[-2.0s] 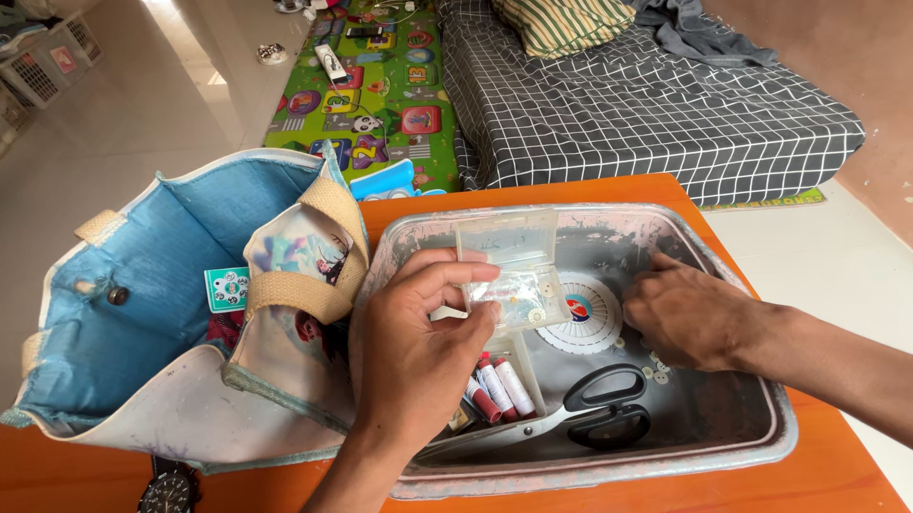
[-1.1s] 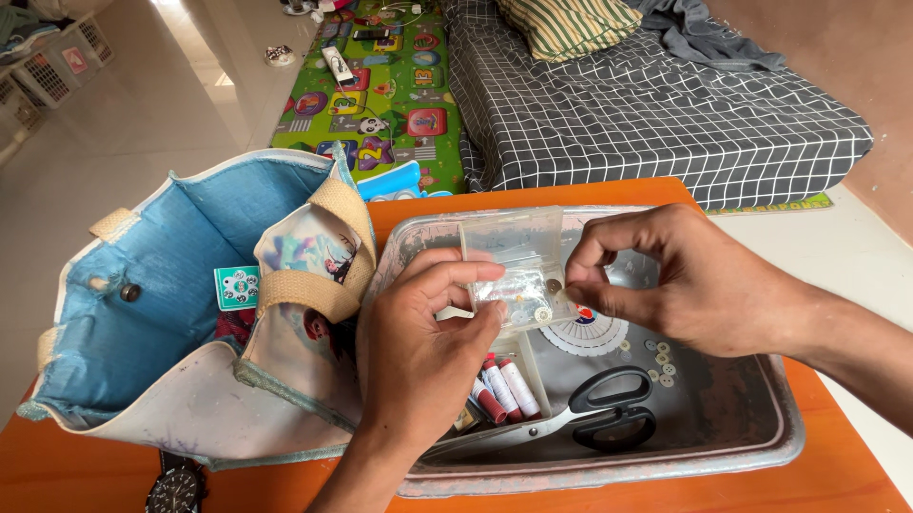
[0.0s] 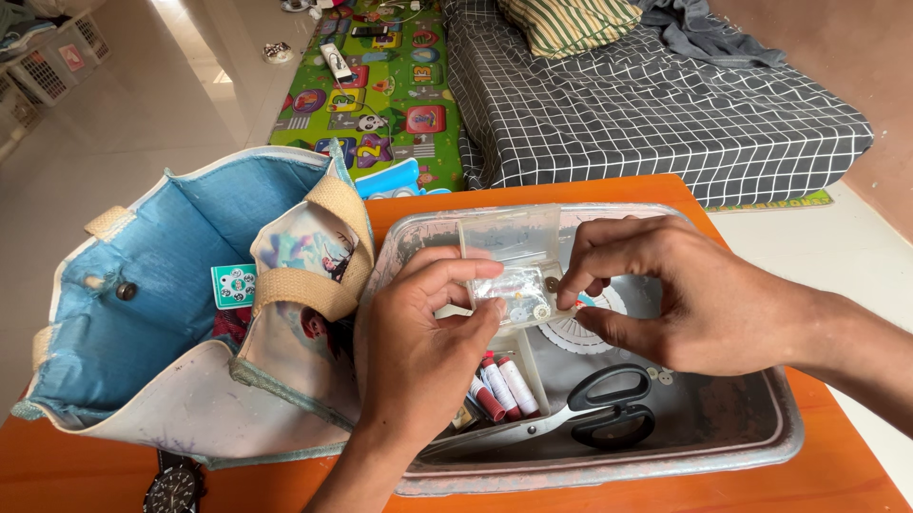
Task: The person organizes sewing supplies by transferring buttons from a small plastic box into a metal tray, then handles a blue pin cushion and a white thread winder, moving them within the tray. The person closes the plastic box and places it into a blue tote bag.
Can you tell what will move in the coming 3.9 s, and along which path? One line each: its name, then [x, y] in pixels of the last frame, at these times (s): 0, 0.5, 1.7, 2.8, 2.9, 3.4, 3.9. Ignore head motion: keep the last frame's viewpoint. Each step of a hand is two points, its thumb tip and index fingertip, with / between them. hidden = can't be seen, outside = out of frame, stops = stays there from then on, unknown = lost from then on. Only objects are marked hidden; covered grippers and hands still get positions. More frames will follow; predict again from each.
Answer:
right hand: [590, 328]/[565, 314] [570, 310]/[568, 303] [645, 314]/[625, 307] [631, 316]/[631, 312] [619, 304]/[621, 297] [571, 302]/[570, 301] [572, 311]/[566, 302]

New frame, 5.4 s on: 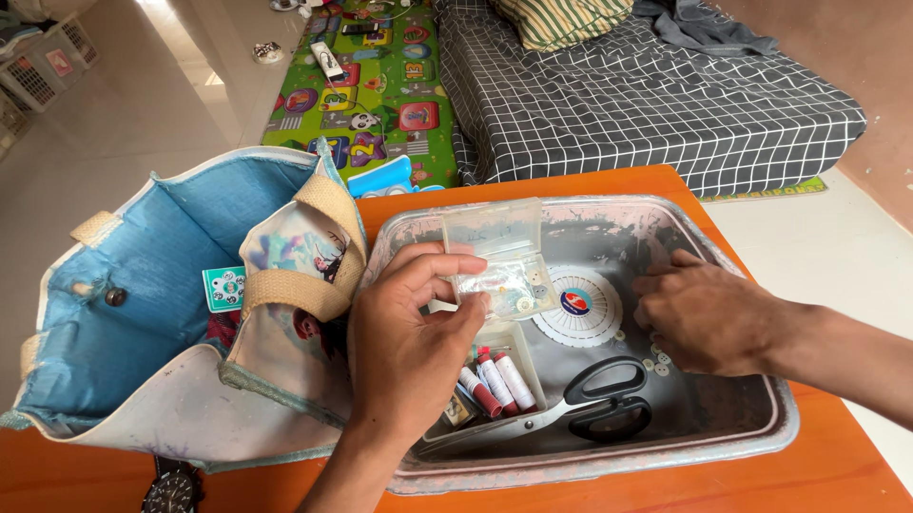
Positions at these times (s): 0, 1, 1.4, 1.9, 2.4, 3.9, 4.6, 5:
small cream button: hidden hidden [558, 276] [538, 272] hidden hidden hidden hidden
right hand: [652, 337]/[646, 330] [626, 309]/[634, 309] [568, 282]/[567, 280] [555, 275]/[546, 265] [602, 289]/[569, 271] [664, 343]/[660, 350] [604, 282]/[604, 275] [527, 292]/[518, 286]

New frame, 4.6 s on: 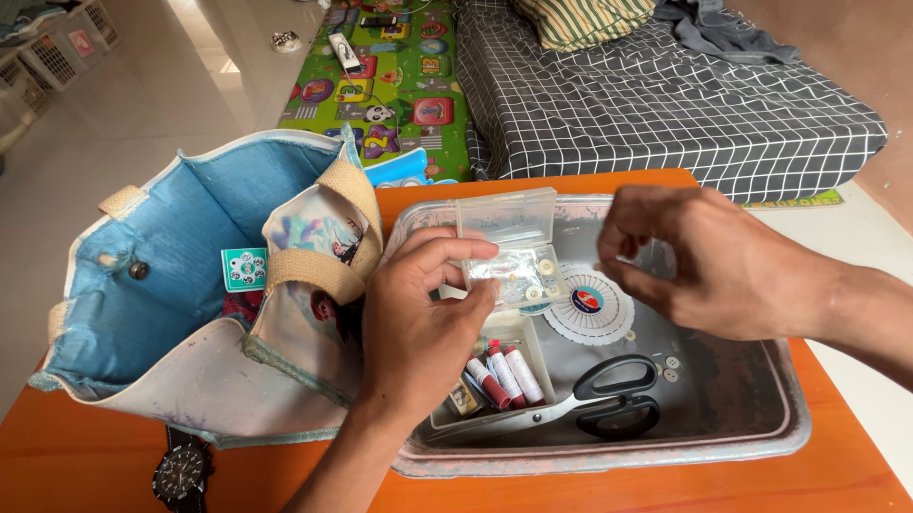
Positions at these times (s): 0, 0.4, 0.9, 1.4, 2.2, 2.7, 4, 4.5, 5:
right hand: [615, 277]/[615, 270] [540, 281]/[531, 275] [541, 279]/[552, 274] [600, 275]/[615, 268] [671, 346]/[697, 341] [642, 343]/[630, 330] [631, 354]/[644, 343] [628, 344]/[633, 328] [661, 348]/[604, 340]

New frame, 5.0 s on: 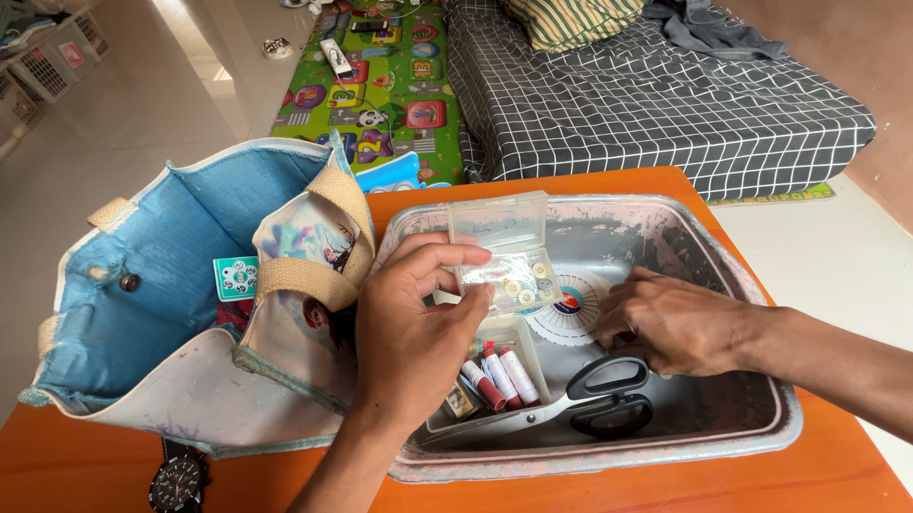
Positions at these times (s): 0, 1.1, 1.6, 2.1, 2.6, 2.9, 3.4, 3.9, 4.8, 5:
right hand: [655, 345]/[598, 339] [608, 316]/[606, 307] [562, 264]/[567, 260] [542, 269]/[548, 260] [572, 261]/[576, 253] [597, 343]/[609, 324] [590, 367]/[614, 323] [585, 371]/[609, 319] [614, 337]/[625, 326] [618, 334]/[627, 319]

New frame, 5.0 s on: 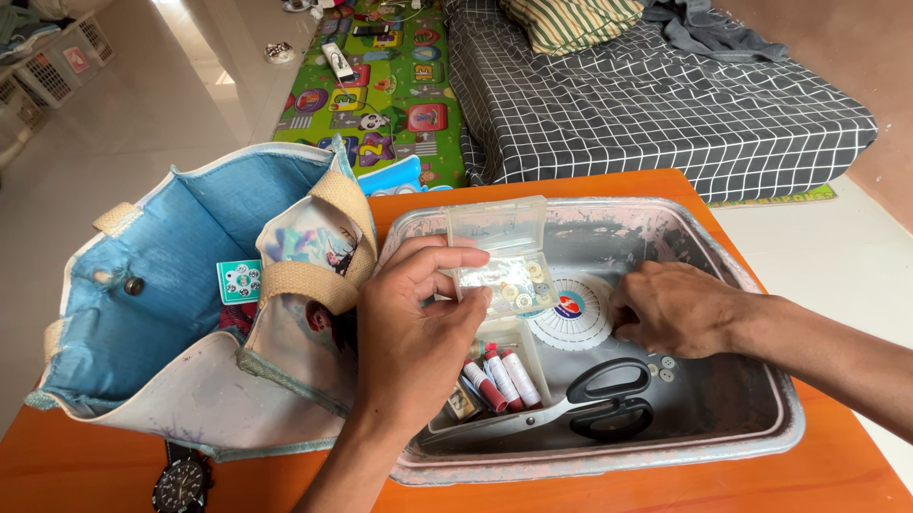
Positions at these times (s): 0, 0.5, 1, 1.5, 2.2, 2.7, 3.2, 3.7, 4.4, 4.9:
small cream button: hidden hidden hidden hidden [560, 270] [543, 284] hidden hidden hidden hidden
right hand: [619, 337]/[628, 322] [623, 335]/[639, 322] [616, 338]/[620, 319] [619, 334]/[635, 326] [574, 266]/[568, 274] [553, 289]/[548, 284] [573, 272]/[561, 275] [575, 297]/[537, 294] [593, 277]/[556, 256] [599, 297]/[557, 238]

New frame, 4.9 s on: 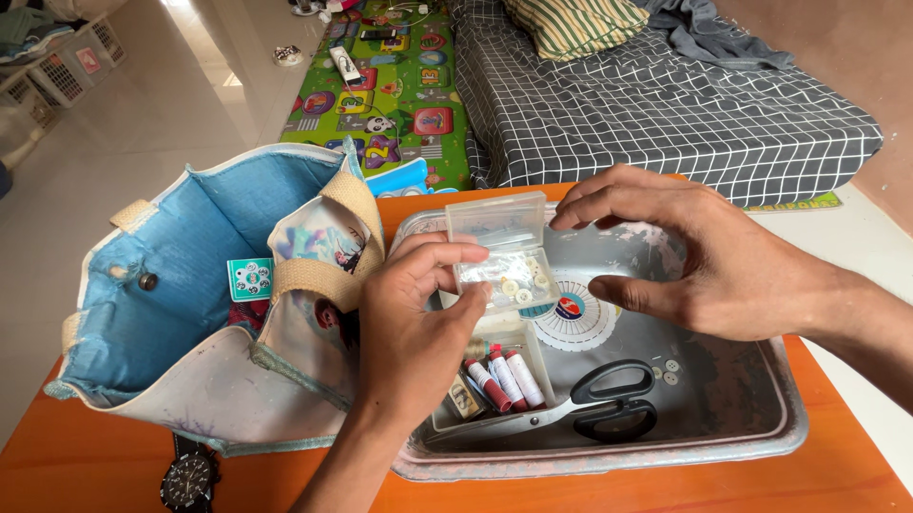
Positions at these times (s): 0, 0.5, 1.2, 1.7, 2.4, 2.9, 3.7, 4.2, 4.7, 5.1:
small cream button: [656, 372] [656, 372] hidden hidden [542, 274] [540, 271] hidden hidden hidden hidden
right hand: [603, 298]/[562, 238] [656, 325]/[641, 315] [654, 380]/[672, 365] [640, 312]/[630, 304] [553, 277]/[553, 263] [556, 277]/[538, 263] [581, 306]/[544, 269] [594, 312]/[568, 286] [667, 332]/[654, 328] [677, 362]/[683, 355]

